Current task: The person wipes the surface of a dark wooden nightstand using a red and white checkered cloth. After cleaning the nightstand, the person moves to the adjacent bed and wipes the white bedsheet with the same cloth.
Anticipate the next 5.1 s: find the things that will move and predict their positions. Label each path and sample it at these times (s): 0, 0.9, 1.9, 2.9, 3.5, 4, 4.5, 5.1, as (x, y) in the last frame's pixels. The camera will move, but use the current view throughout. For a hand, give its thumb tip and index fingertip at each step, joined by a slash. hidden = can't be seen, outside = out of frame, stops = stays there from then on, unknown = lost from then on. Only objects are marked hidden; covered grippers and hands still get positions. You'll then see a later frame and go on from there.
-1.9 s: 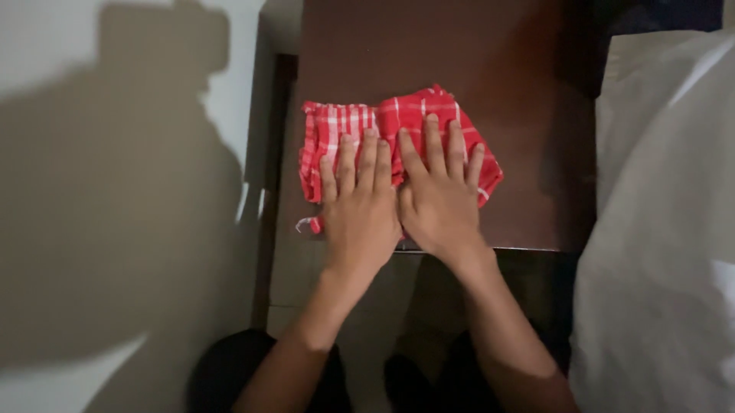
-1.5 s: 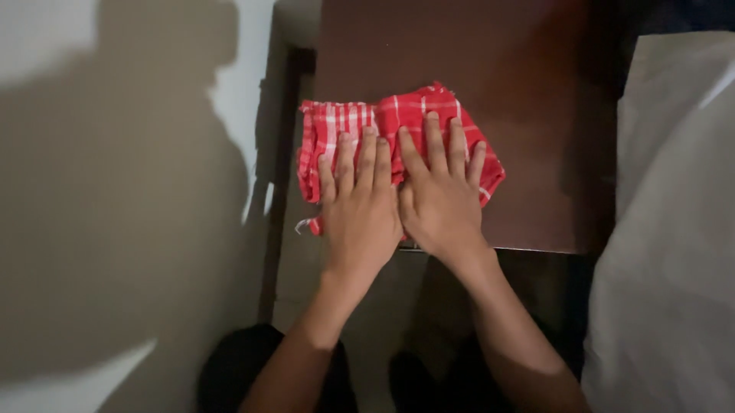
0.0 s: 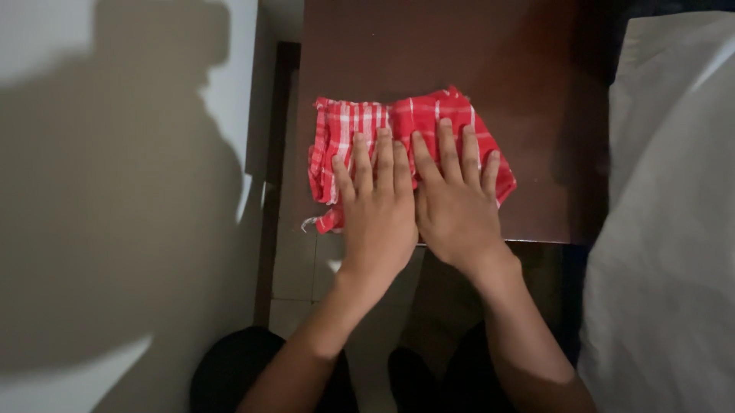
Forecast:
red and white checkered cloth: (408, 156) (415, 166) (421, 177) (425, 174) (412, 151) (408, 149) (412, 155) (408, 149)
left hand: (409, 189)/(393, 143) (413, 203)/(404, 153) (422, 218)/(414, 163) (420, 208)/(418, 162) (411, 183)/(399, 143) (410, 182)/(395, 139) (409, 189)/(398, 148) (410, 179)/(395, 140)
right hand: (422, 187)/(421, 136) (426, 200)/(430, 150) (432, 211)/(435, 161) (436, 215)/(441, 161) (419, 190)/(424, 137) (421, 188)/(420, 136) (416, 196)/(423, 141) (417, 190)/(421, 137)

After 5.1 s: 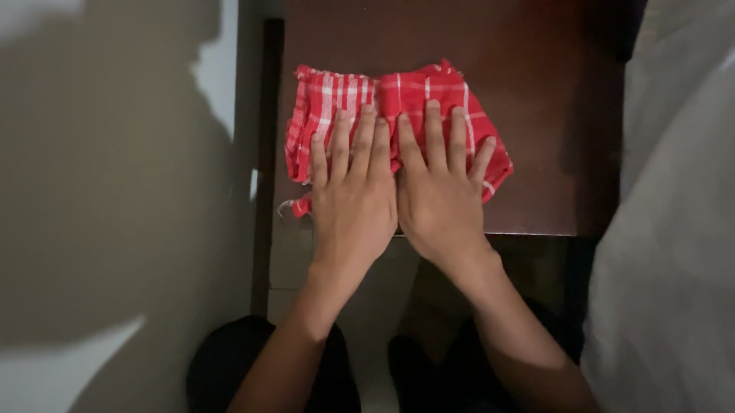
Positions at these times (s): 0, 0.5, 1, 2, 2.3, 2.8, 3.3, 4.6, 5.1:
red and white checkered cloth: (393, 132) (389, 131) (387, 134) (382, 141) (384, 144) (389, 152) (389, 154) (394, 145) (391, 140)
left hand: (393, 165)/(378, 121) (389, 166)/(373, 120) (392, 168)/(372, 125) (384, 174)/(364, 127) (384, 176)/(362, 127) (390, 187)/(370, 139) (389, 189)/(371, 141) (397, 179)/(377, 133) (390, 177)/(376, 132)
right hand: (402, 178)/(408, 119) (401, 175)/(407, 117) (400, 177)/(404, 120) (396, 176)/(404, 118) (399, 178)/(407, 126) (402, 189)/(410, 134) (402, 192)/(407, 136) (407, 179)/(414, 124) (403, 180)/(407, 123)

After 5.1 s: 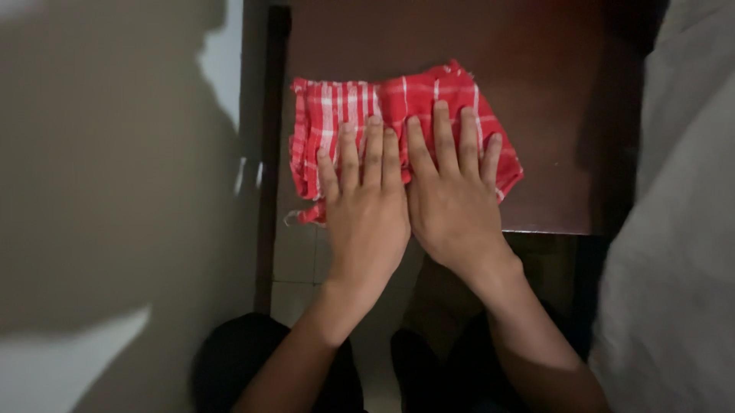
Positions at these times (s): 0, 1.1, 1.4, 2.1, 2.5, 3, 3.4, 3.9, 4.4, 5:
red and white checkered cloth: (401, 140) (401, 81) (414, 87) (459, 116) (471, 150) (494, 162) (506, 152) (460, 176) (468, 164) (421, 230)
left hand: (400, 178)/(385, 131) (394, 111)/(373, 46) (408, 117)/(393, 61) (457, 148)/(447, 81) (468, 180)/(462, 114) (493, 197)/(491, 130) (495, 181)/(500, 120) (454, 210)/(461, 143) (470, 188)/(468, 123) (419, 260)/(421, 197)
right hand: (412, 182)/(418, 121) (406, 123)/(431, 52) (418, 128)/(450, 62) (467, 153)/(498, 90) (475, 188)/(513, 128) (497, 198)/(536, 143) (503, 182)/(543, 134) (456, 210)/(500, 151) (471, 194)/(512, 135) (422, 262)/(466, 201)

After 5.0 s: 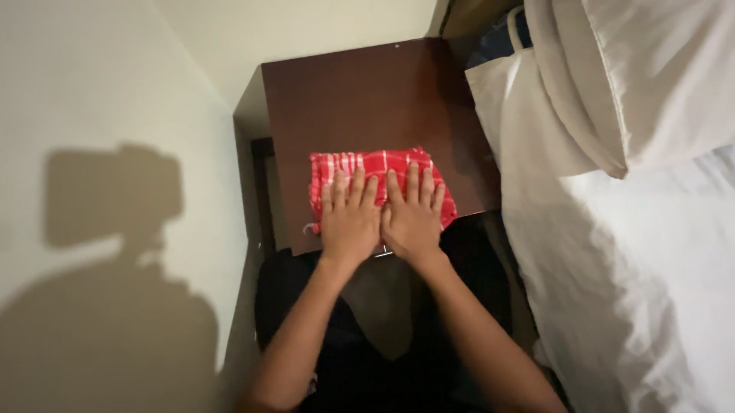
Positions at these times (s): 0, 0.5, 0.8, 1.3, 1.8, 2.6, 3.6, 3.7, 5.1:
red and white checkered cloth: (379, 190) (349, 196) (352, 196) (360, 189) (384, 182) (396, 185) (382, 191) (383, 195) (347, 196)
left hand: (382, 202)/(373, 175) (349, 209)/(340, 179) (348, 213)/(338, 183) (365, 206)/(350, 176) (396, 189)/(374, 164) (405, 199)/(387, 171) (384, 209)/(375, 178) (387, 211)/(377, 181) (353, 210)/(337, 182)
right hand: (386, 207)/(394, 172) (356, 207)/(361, 170) (356, 210)/(360, 173) (373, 203)/(373, 166) (399, 196)/(397, 161) (405, 201)/(410, 166) (391, 207)/(395, 175) (392, 210)/(396, 177) (360, 206)/(361, 171)

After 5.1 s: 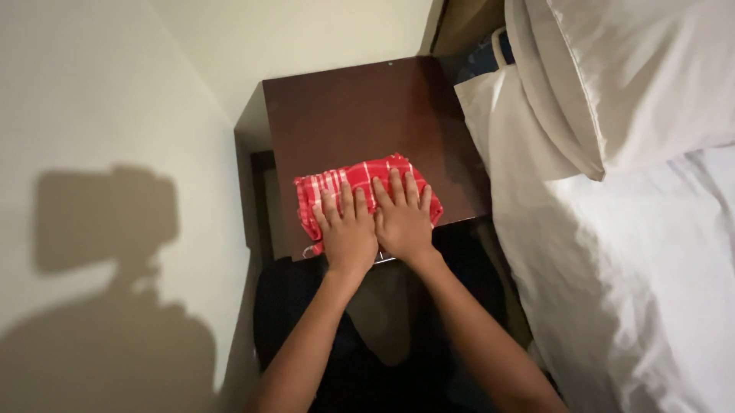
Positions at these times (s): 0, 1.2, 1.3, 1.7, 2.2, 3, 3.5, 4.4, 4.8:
red and white checkered cloth: (365, 202) (384, 193) (387, 196) (400, 192) (404, 194) (403, 157) (402, 163) (398, 154) (397, 187)
left hand: (372, 215)/(356, 189) (394, 204)/(375, 178) (396, 206)/(377, 180) (407, 203)/(391, 177) (409, 207)/(398, 180) (406, 167)/(397, 144) (404, 175)/(397, 152) (399, 163)/(390, 143) (400, 194)/(385, 170)
right hand: (378, 211)/(378, 179) (395, 204)/(397, 174) (398, 205)/(400, 175) (410, 201)/(413, 172) (412, 207)/(418, 178) (409, 167)/(414, 141) (407, 176)/(416, 150) (402, 165)/(408, 139) (402, 195)/(406, 165)

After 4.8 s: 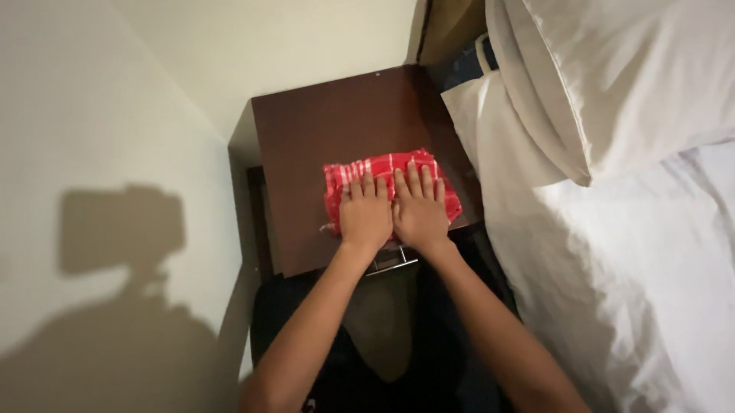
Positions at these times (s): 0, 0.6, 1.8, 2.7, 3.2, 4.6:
red and white checkered cloth: (390, 193) (397, 214) (400, 219) (391, 165) (391, 173) (402, 201)
left hand: (393, 200)/(379, 175) (398, 224)/(386, 194) (402, 227)/(389, 198) (394, 172)/(375, 148) (393, 180)/(379, 155) (406, 209)/(389, 182)
right hand: (396, 201)/(400, 169) (405, 224)/(409, 191) (408, 224)/(413, 191) (398, 172)/(400, 141) (400, 182)/(405, 151) (411, 210)/(415, 178)

